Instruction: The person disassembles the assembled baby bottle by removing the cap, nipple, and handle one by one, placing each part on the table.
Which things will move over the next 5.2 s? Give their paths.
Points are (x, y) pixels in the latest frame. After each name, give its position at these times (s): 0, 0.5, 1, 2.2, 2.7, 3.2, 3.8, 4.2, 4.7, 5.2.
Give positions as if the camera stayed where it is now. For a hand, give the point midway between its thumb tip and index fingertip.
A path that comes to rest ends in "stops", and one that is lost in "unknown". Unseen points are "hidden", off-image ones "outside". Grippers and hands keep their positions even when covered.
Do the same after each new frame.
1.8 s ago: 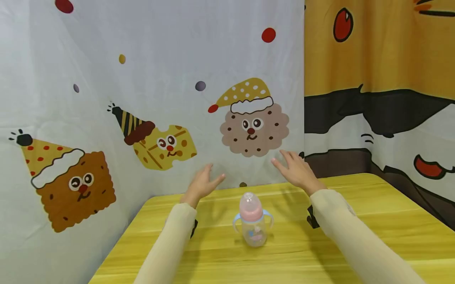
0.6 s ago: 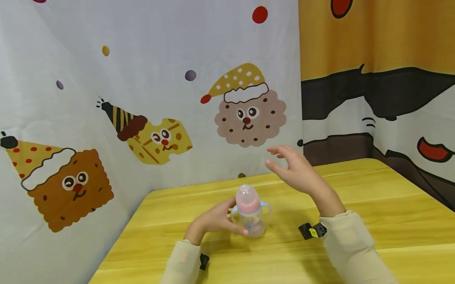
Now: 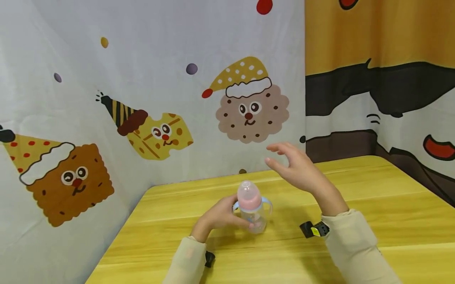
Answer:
clear baby bottle body: (254, 220) (244, 198) (236, 190) (241, 192) (242, 193) (243, 193) (242, 196) (241, 197) (240, 196) (235, 192)
clear dome bottle cap: (247, 189) (243, 164) (245, 158) (259, 162) (261, 162) (261, 164) (259, 165) (264, 156) (278, 150) (284, 163)
pink nipple ring with straw: (250, 200) (243, 175) (242, 169) (252, 173) (255, 173) (255, 174) (254, 177) (253, 176) (251, 173) (245, 168)
light blue bottle handle ring: (252, 207) (243, 184) (238, 177) (246, 180) (248, 180) (249, 182) (249, 184) (247, 184) (246, 182) (240, 178)
left hand: (255, 212) (246, 192) (241, 185) (247, 188) (249, 189) (247, 190) (248, 193) (246, 193) (243, 191) (239, 187)
right hand: (267, 155) (260, 157) (260, 152) (252, 165) (253, 166) (254, 168) (252, 166) (265, 155) (278, 146) (283, 161)

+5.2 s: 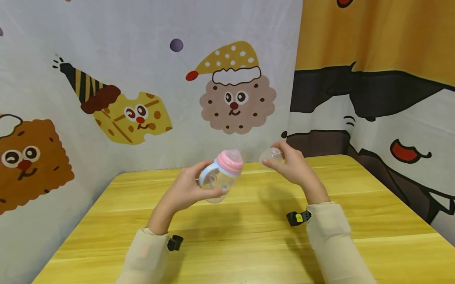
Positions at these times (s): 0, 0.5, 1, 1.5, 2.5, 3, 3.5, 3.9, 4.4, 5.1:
clear baby bottle body: (219, 185) (216, 183) (214, 181) (215, 181) (214, 182) (214, 182) (213, 179) (223, 185) (227, 187) (228, 189)
clear dome bottle cap: (271, 157) (274, 168) (274, 181) (276, 183) (276, 186) (278, 189) stops
pink nipple ring with straw: (230, 160) (227, 157) (224, 155) (225, 155) (224, 157) (224, 156) (223, 153) (233, 159) (239, 165) (240, 165)
light blue bottle handle ring: (225, 170) (222, 167) (219, 165) (220, 165) (219, 166) (219, 166) (218, 163) (228, 169) (232, 173) (234, 174)
left hand: (224, 180) (221, 177) (219, 175) (219, 176) (218, 176) (218, 176) (218, 174) (227, 180) (232, 183) (233, 184)
right hand: (269, 155) (271, 166) (273, 178) (273, 181) (273, 183) (269, 166) (262, 153) (255, 154) (247, 161) (240, 168)

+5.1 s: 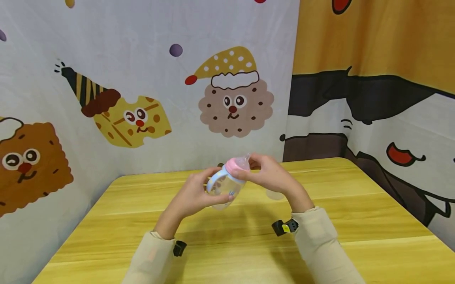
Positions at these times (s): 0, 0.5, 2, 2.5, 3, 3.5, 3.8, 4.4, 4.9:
right hand: (238, 170) (237, 169) (232, 176) (231, 178) (235, 176) (236, 169) (239, 167) (242, 157) (242, 169)

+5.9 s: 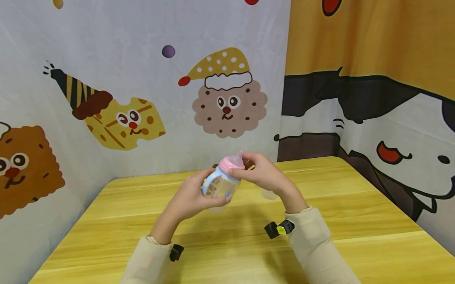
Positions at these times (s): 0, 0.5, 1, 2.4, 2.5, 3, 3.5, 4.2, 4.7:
clear baby bottle body: (222, 191) (220, 193) (221, 190) (223, 190) (223, 190) (223, 191) (221, 191) (209, 189) (207, 185)
pink nipple ring with straw: (232, 165) (231, 164) (231, 161) (231, 158) (231, 159) (233, 154) (238, 147) (250, 143) (249, 157)
light blue bottle handle ring: (226, 175) (225, 174) (225, 171) (226, 170) (226, 171) (226, 176) (226, 180) (214, 176) (210, 172)
right hand: (233, 171) (232, 166) (233, 163) (232, 162) (232, 161) (233, 156) (239, 149) (251, 146) (249, 158)

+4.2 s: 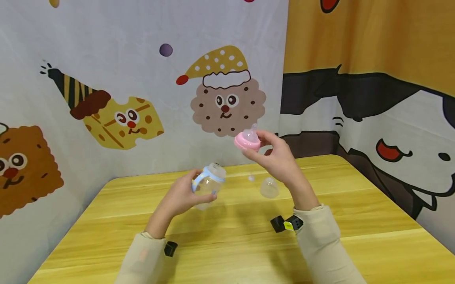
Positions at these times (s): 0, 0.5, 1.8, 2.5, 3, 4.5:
clear baby bottle body: (208, 188) (205, 184) (207, 184) (204, 178) stops
pink nipple ring with straw: (247, 141) (247, 156) (248, 175) (246, 172) (246, 174) (245, 185)
light blue bottle handle ring: (212, 175) (209, 171) (211, 173) (206, 165) stops
left hand: (212, 186) (207, 181) (210, 183) (207, 175) stops
right hand: (249, 144) (247, 157) (251, 180) (246, 176) (247, 180) (247, 186)

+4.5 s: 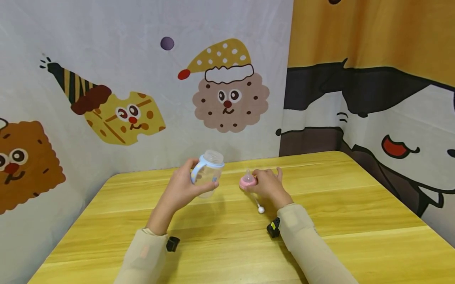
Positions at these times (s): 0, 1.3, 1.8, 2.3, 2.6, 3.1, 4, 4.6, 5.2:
light blue bottle handle ring: (210, 163) (209, 161) (208, 160) (210, 158) (212, 158) (211, 155) (213, 145) (225, 128) (233, 123)
right hand: (250, 183) (245, 166) (237, 165) (225, 166) (223, 171) (224, 172) (229, 165) (238, 153) (243, 150)

